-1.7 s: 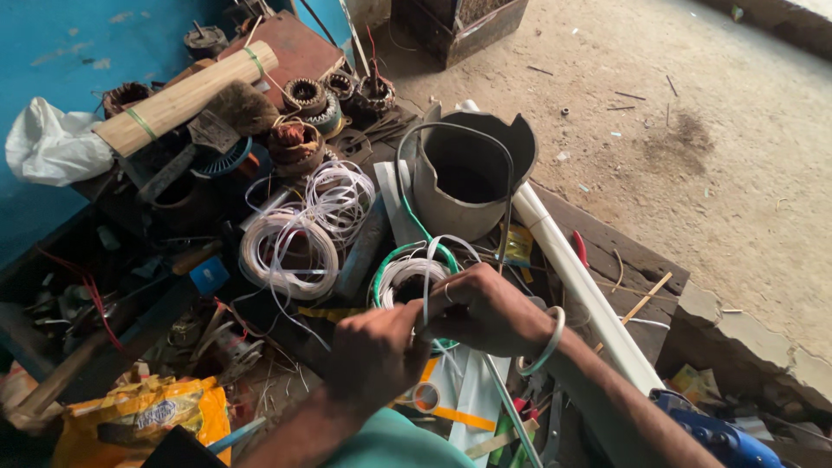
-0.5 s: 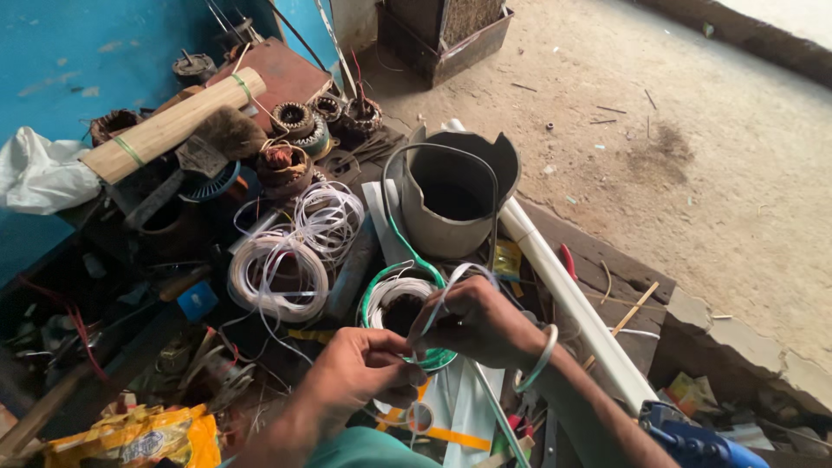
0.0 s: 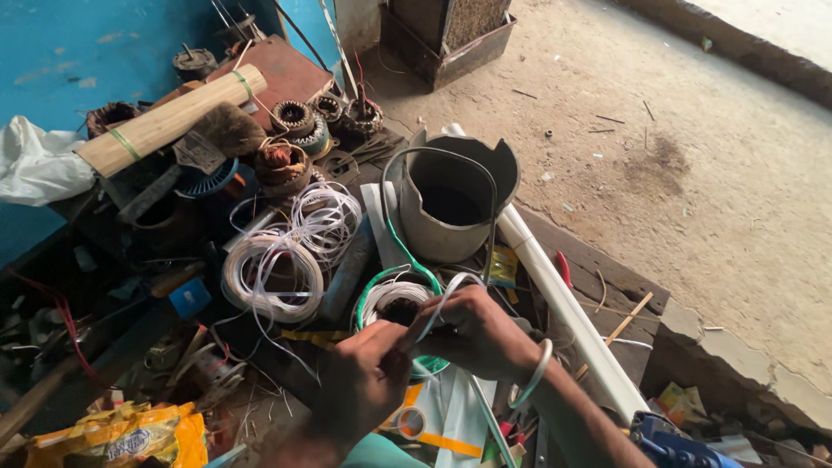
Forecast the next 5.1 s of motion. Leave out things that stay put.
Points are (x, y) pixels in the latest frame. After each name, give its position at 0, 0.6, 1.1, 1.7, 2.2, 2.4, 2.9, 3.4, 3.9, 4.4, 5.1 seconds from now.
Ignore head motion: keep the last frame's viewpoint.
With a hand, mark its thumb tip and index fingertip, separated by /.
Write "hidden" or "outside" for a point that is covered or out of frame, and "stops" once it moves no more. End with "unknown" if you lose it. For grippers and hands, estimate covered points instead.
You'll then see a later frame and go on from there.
white binding ribbon: (439, 306) (445, 285) (416, 268) (377, 256) (442, 285) (438, 276) (391, 277) (384, 300) (366, 363) (398, 252) (375, 306)
left hand: (413, 345)/(413, 334) (377, 438)/(372, 437) (362, 361)/(367, 387) (409, 419)/(390, 442) (415, 426)/(395, 432) (412, 425)/(390, 438) (407, 424)/(393, 428) (404, 418)/(401, 431) (429, 397)/(419, 413) (384, 361)/(395, 375) (377, 345)/(403, 358)
right hand: (418, 352)/(412, 345) (426, 304)/(427, 306) (386, 308)/(397, 311) (360, 310)/(367, 306) (408, 341)/(425, 349) (404, 349)/(418, 353) (389, 340)/(391, 334) (403, 325)/(401, 333) (375, 338)/(374, 327) (401, 261)/(398, 266) (409, 372)/(408, 368)

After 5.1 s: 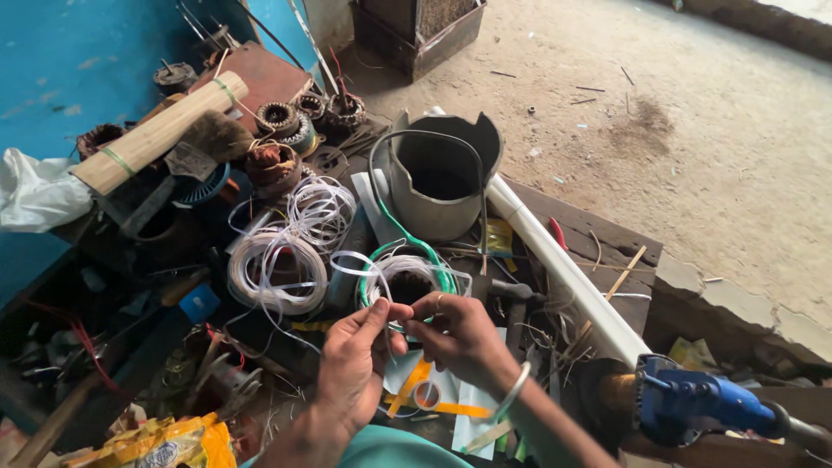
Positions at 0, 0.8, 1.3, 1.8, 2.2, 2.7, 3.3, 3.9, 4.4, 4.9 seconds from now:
white binding ribbon: (370, 270) (407, 276) (402, 270) (392, 276) (388, 308) (422, 289) (414, 301) (419, 299) (399, 331) (405, 327)
left hand: (378, 305)/(403, 315) (411, 315)/(407, 300) (401, 330)/(405, 316) (396, 322)/(401, 324) (402, 328)/(399, 326) (375, 332)/(367, 337) (332, 273)/(340, 306) (393, 205)/(393, 243) (368, 238)/(379, 239) (228, 240)/(224, 234)
right hand: (411, 327)/(410, 325) (405, 326)/(419, 326) (411, 315)/(413, 314) (417, 326)/(396, 315) (415, 355)/(411, 332) (461, 318)/(459, 318) (447, 307)/(442, 339) (446, 321)/(444, 340) (491, 365)/(475, 369) (559, 411)/(567, 406)

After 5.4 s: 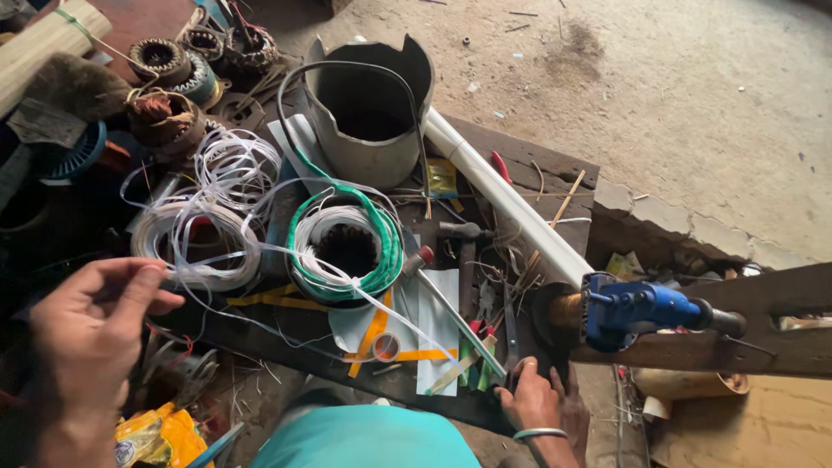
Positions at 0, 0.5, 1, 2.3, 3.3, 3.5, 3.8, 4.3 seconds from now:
white binding ribbon: (358, 286) (350, 293) (355, 290) (380, 348) (345, 335) (348, 352) (369, 374) (438, 397)
large metal scissors: (511, 354) (562, 371) (443, 341) (516, 341) (419, 331) (423, 368) (502, 366) (511, 326)
left hand: (154, 270)/(155, 264) (307, 287)/(321, 254) (335, 298)/(325, 299) (381, 337)/(382, 308) (353, 330)/(359, 315) (362, 357)/(366, 335) (364, 401)/(366, 381) (437, 404)/(446, 385)
right hand: (499, 391)/(522, 372) (553, 384)/(560, 373) (451, 423)/(473, 344) (502, 412)/(520, 338) (427, 382)/(424, 328) (440, 406)/(431, 355) (528, 389)/(507, 351) (476, 376)/(467, 357)

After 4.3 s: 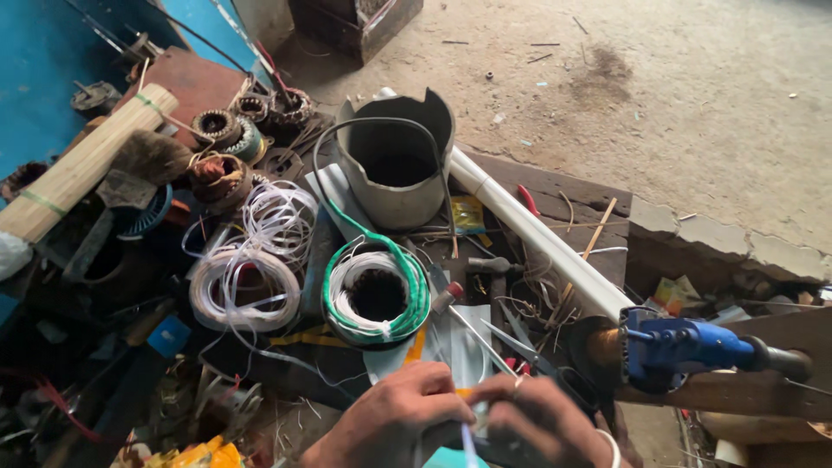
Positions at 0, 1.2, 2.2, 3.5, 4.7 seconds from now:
white binding ribbon: (465, 429) (545, 315) stops
stator with white windings and green lead: (377, 294) (389, 283) (386, 274) (379, 275) (390, 277)
left hand: (459, 435)/(467, 415) (441, 299)/(414, 307) (435, 305)/(412, 307) (425, 308)/(415, 312) (354, 263)/(359, 245)
right hand: (503, 408)/(494, 388) (444, 304)/(430, 268) (437, 291)/(433, 268) (413, 280)/(423, 257) (412, 264)/(412, 250)

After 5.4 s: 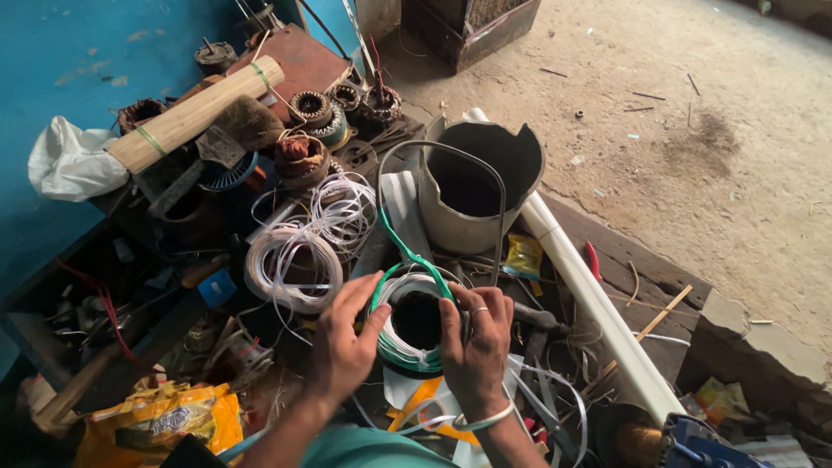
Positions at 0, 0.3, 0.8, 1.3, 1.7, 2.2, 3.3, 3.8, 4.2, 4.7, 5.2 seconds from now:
left hand: (383, 302)/(378, 275) (375, 324)/(366, 302) (386, 285)/(397, 265) (388, 282)/(414, 271) (399, 286)/(411, 270) (399, 287)/(409, 270) (395, 284)/(401, 271) (398, 280)/(390, 277) (388, 283)/(395, 277) (371, 329)/(386, 275) (363, 328)/(376, 281)
right hand: (446, 302)/(449, 287) (457, 305)/(448, 292) (461, 295)/(456, 286) (431, 280)/(428, 275) (425, 285)/(430, 279) (428, 287)/(432, 282) (426, 284)/(431, 279) (427, 285)/(432, 281) (431, 282)/(436, 276) (431, 278)/(434, 274) (433, 275)/(436, 273)

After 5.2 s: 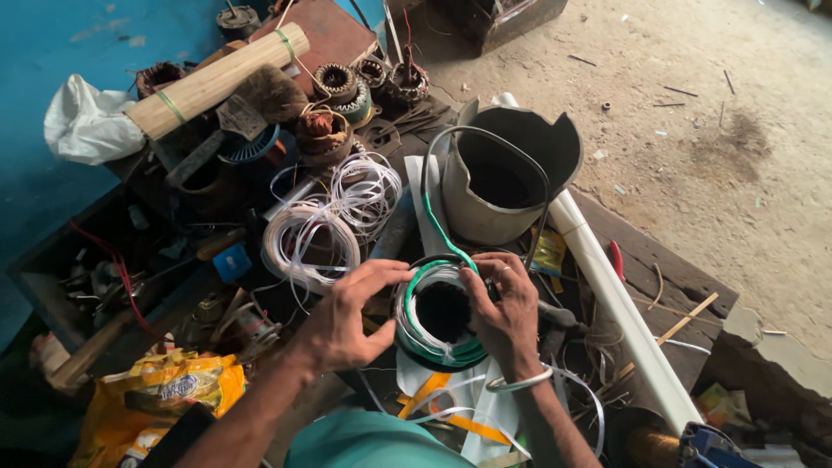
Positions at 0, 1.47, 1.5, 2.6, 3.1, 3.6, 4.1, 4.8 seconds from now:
stator with white windings and green lead: (442, 313) (444, 311) (444, 315) (431, 298) (431, 297) (436, 298) (432, 307) (435, 315)
left hand: (390, 322)/(407, 275) (388, 323)/(390, 315) (387, 324)/(390, 316) (386, 293)/(387, 285) (382, 300)/(389, 289) (391, 295)/(386, 285) (381, 343)/(410, 309) (392, 354)/(417, 327)
right hand: (464, 272)/(466, 270) (453, 366)/(459, 355) (444, 376)/(450, 364) (391, 330)/(409, 309) (392, 323)/(405, 308) (395, 321)/(410, 315) (413, 364)/(425, 329) (573, 367)/(617, 331)

